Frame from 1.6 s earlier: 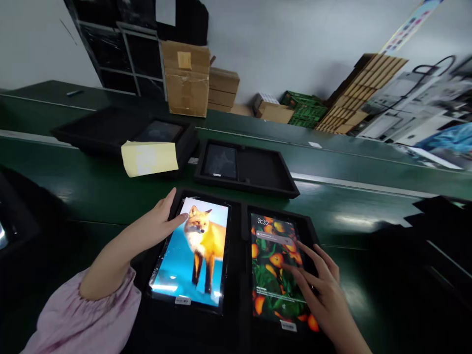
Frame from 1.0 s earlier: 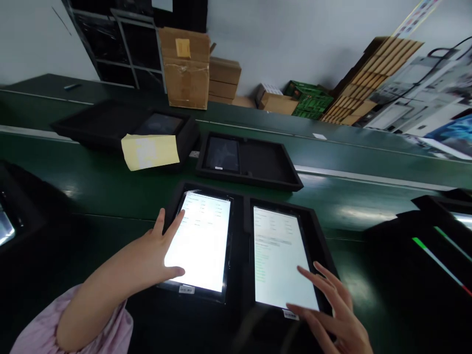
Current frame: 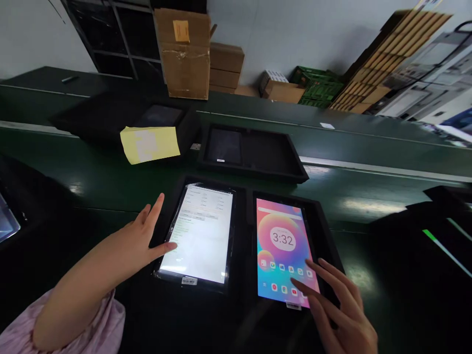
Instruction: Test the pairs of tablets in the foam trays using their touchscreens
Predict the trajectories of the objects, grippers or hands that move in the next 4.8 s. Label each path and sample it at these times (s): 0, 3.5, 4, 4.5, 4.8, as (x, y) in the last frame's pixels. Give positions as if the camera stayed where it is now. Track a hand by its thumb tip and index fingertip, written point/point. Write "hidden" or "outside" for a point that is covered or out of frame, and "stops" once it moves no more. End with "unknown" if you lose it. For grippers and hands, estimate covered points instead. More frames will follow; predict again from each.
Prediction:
right hand: (309, 296)/(292, 283) (315, 241)/(300, 233) (312, 239)/(297, 231) (280, 243)/(266, 233) (217, 225)/(211, 220)

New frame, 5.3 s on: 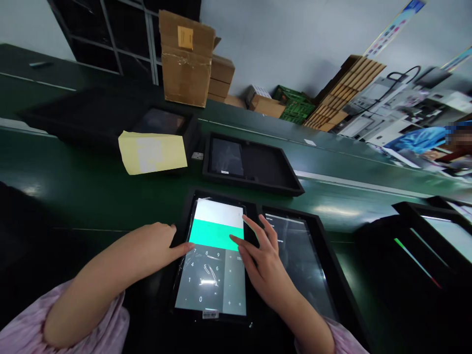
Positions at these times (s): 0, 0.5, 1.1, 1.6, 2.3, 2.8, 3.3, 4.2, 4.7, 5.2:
left hand: (193, 239)/(174, 231) (193, 241)/(174, 211) (193, 237)/(172, 209) (193, 228)/(171, 203) (205, 210)/(198, 209) (208, 203)/(196, 204) (205, 205)/(190, 204) (206, 219)/(200, 205) (205, 201)/(199, 189) (205, 198)/(191, 185)
right hand: (243, 247)/(231, 239) (226, 265)/(212, 253) (248, 245)/(237, 239) (242, 246)/(230, 237) (299, 241)/(285, 232) (313, 240)/(296, 232) (295, 249)/(277, 247) (313, 244)/(292, 242) (299, 238)/(286, 227) (309, 242)/(294, 239)

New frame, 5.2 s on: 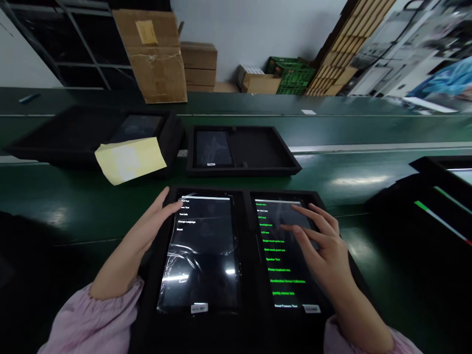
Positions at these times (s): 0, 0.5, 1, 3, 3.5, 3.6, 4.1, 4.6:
black foam tray holding two tablets: outside outside outside outside outside outside (258, 277) (249, 257)

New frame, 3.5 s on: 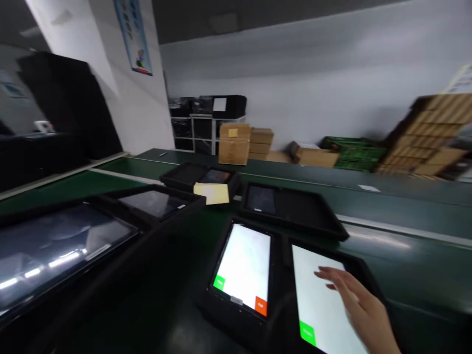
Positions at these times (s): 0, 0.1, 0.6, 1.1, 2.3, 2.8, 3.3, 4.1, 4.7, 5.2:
black foam tray holding two tablets: (168, 267) (185, 267) (289, 272) stops
right hand: (333, 278)/(320, 279) (341, 273)/(321, 269) (416, 315)/(410, 290) (359, 290)/(362, 292) (356, 251)/(351, 250) (360, 275)/(343, 269) (352, 276)/(336, 271) (367, 295)/(346, 283) unknown

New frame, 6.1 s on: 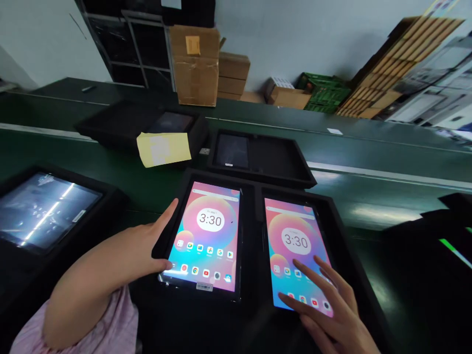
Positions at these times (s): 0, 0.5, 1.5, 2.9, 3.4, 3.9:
left hand: (169, 258)/(168, 201) (170, 262)/(173, 203) (203, 206)/(183, 180) (196, 209)/(185, 182) unknown
right hand: (304, 313)/(281, 295) (307, 314)/(284, 296) (342, 234)/(323, 229) (312, 252)/(294, 250) (333, 239)/(313, 236) (329, 238)/(311, 236)

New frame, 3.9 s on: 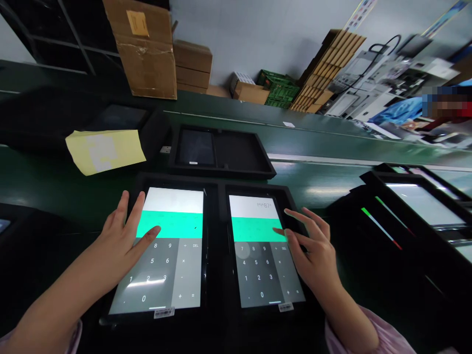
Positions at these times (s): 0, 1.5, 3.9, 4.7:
left hand: (157, 221)/(140, 193) (134, 228)/(122, 200) unknown
right hand: (286, 233)/(272, 232) (202, 241)/(190, 236) (256, 235)/(248, 231) (263, 227)/(251, 221)

